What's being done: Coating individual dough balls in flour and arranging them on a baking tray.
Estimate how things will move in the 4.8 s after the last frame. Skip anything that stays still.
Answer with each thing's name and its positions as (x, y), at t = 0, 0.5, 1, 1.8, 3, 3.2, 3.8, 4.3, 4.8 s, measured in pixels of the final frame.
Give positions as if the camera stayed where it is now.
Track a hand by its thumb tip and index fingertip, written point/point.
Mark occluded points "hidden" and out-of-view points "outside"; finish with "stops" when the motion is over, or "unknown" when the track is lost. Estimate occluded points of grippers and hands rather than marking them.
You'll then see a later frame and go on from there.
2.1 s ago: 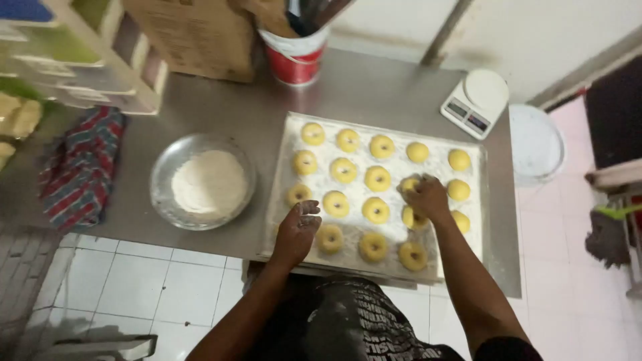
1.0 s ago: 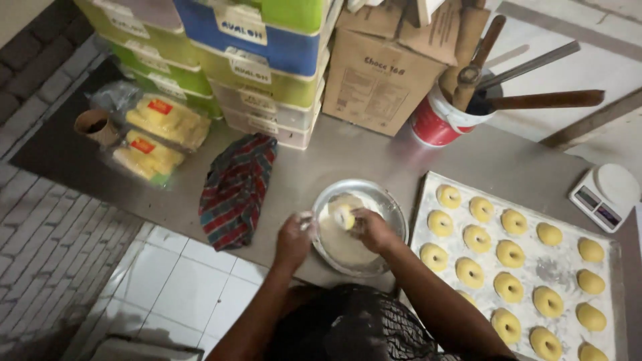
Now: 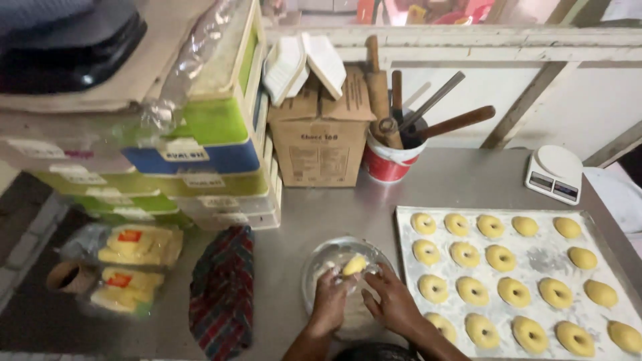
yellow dough piece: (354, 266) (364, 275) (364, 279) (373, 277) (369, 281) (361, 283) (348, 286) (352, 291) (354, 298)
left hand: (358, 273)/(355, 265) (371, 284)/(364, 279) (350, 276)/(366, 274) (355, 285)/(369, 256) (361, 282)/(360, 272) (351, 283)/(348, 270) (343, 287)/(340, 275) (345, 297)/(343, 282) (347, 297)/(344, 291)
right hand: (364, 291)/(360, 274) (378, 296)/(369, 287) (382, 295)/(380, 272) (386, 296)/(378, 279) (369, 293)/(379, 267) (363, 291)/(366, 275) (348, 290)/(352, 270) (351, 298)/(359, 284) (356, 302)/(363, 290)

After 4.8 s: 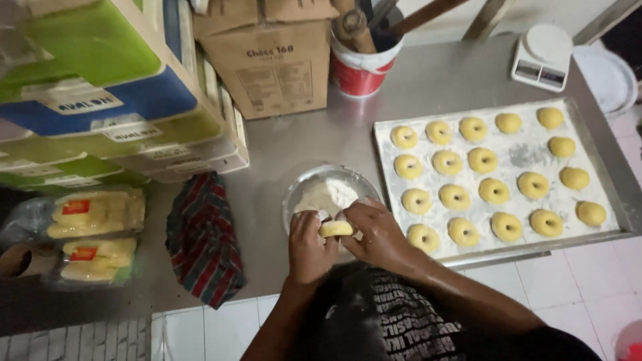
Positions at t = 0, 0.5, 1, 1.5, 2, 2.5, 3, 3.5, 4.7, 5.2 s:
yellow dough piece: (336, 230) (337, 231) (335, 234) (339, 235) (336, 227) (330, 215) (318, 225) (377, 210) (535, 153) (529, 152)
left hand: (328, 230)/(324, 225) (329, 226)/(326, 220) (330, 224)/(321, 225) (333, 228)/(329, 223) (335, 232)/(322, 212) (320, 206)/(313, 191) (310, 213)/(302, 200) (352, 194)/(357, 191) (544, 129)/(518, 135) (530, 151)/(513, 144)
right hand: (338, 234)/(344, 221) (337, 242)/(342, 220) (341, 243)/(342, 221) (341, 241)/(344, 226) (343, 224)/(339, 215) (342, 215)/(338, 203) (321, 230)/(315, 208) (387, 203)/(381, 194) (535, 143)/(526, 145) (548, 156)/(539, 141)

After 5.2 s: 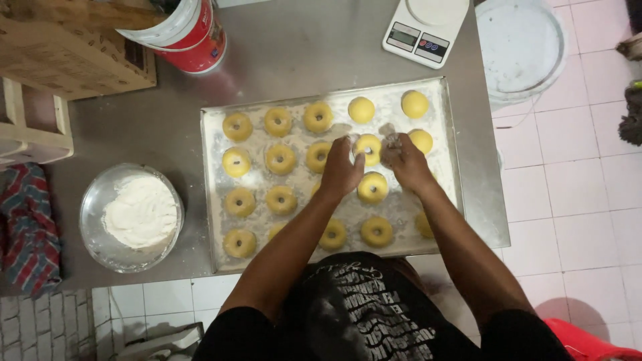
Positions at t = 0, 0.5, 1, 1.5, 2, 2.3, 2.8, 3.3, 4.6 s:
yellow dough piece: (361, 109) (361, 109) (361, 109) (360, 115) (361, 114) (360, 113) (293, 129) (152, 216) (103, 218)
left hand: (363, 150)/(356, 138) (366, 167)/(365, 155) (311, 206)/(308, 193) (298, 210)/(296, 202) (294, 213)/(293, 205) (282, 226)/(272, 212) (153, 251)/(149, 239) (13, 271)/(7, 264) (85, 212)/(113, 196)
right hand: (386, 155)/(387, 134) (397, 160)/(401, 143) (354, 136)/(358, 112) (369, 134)/(365, 113) (359, 129)/(361, 112) (353, 128)/(363, 118) (299, 129)/(280, 124) (151, 231)/(154, 215) (80, 248)/(58, 237)

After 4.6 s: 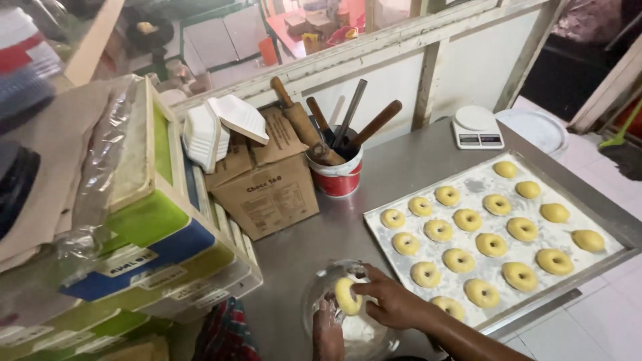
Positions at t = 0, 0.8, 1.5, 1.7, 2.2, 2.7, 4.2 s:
yellow dough piece: (347, 296) (353, 311) (350, 312) (352, 312) (349, 320) (346, 314) (350, 318)
left hand: (321, 303)/(331, 288) (350, 320)/(341, 297) (346, 315)/(334, 304) (348, 315)/(338, 313) (350, 320)/(340, 302) (342, 313)/(337, 306) (341, 320)/(337, 315)
right hand: (368, 303)/(350, 297) (351, 323)/(347, 297) (352, 319)/(352, 309) (359, 314)/(356, 302) (351, 330)/(344, 308) (350, 322)/(351, 302) (356, 329)/(355, 307)

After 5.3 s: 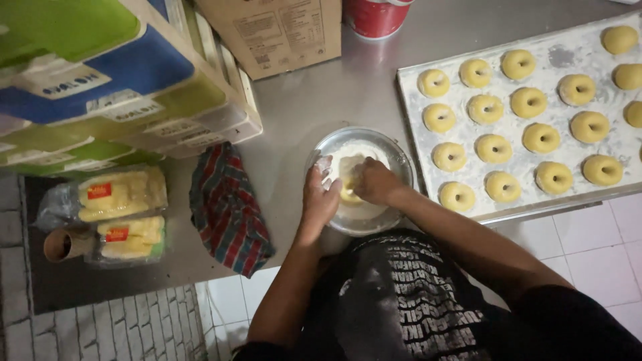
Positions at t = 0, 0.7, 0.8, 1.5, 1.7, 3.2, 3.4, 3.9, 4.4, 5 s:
yellow dough piece: (350, 188) (374, 187) (398, 176) (589, 97) (576, 58) (541, 56) (554, 52) stops
left hand: (337, 182)/(329, 158) (351, 174)/(357, 166) (373, 166)/(375, 157) (583, 68)/(556, 73) (566, 41)/(552, 41) (510, 152)/(492, 140) (507, 157)/(491, 148) (559, 141)/(543, 131) (561, 143)/(545, 135) (554, 151)/(541, 140)
right hand: (358, 193)/(359, 175) (376, 183)/(373, 171) (404, 172)/(400, 160) (609, 84)/(597, 82) (594, 45)/(583, 46) (544, 75)/(539, 58) (610, 62)/(610, 38) outside outside outside

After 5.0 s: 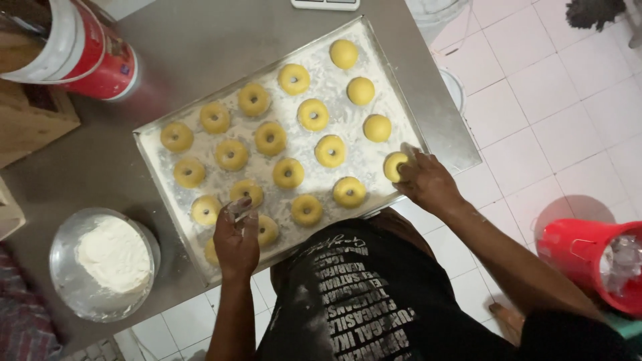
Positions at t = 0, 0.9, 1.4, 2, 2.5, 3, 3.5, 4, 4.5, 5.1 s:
yellow dough piece: (396, 166) (177, 247) (102, 278) (100, 260) (1, 315) (36, 301) (34, 311) (3, 330) outside outside
left hand: (250, 213)/(244, 201) (135, 268)/(128, 256) outside (48, 291)/(47, 281) (65, 296)/(39, 274) (41, 293)/(60, 264) (36, 292)/(66, 263) (5, 331)/(43, 286) (29, 339)/(11, 328) outside
right hand: (393, 187)/(395, 169) (220, 225)/(187, 226) (128, 272)/(120, 263) (113, 261)/(132, 253) (36, 331)/(18, 324) (85, 294)/(62, 288) (77, 307)/(41, 305) (60, 316)/(27, 312) (49, 336)/(36, 312) outside

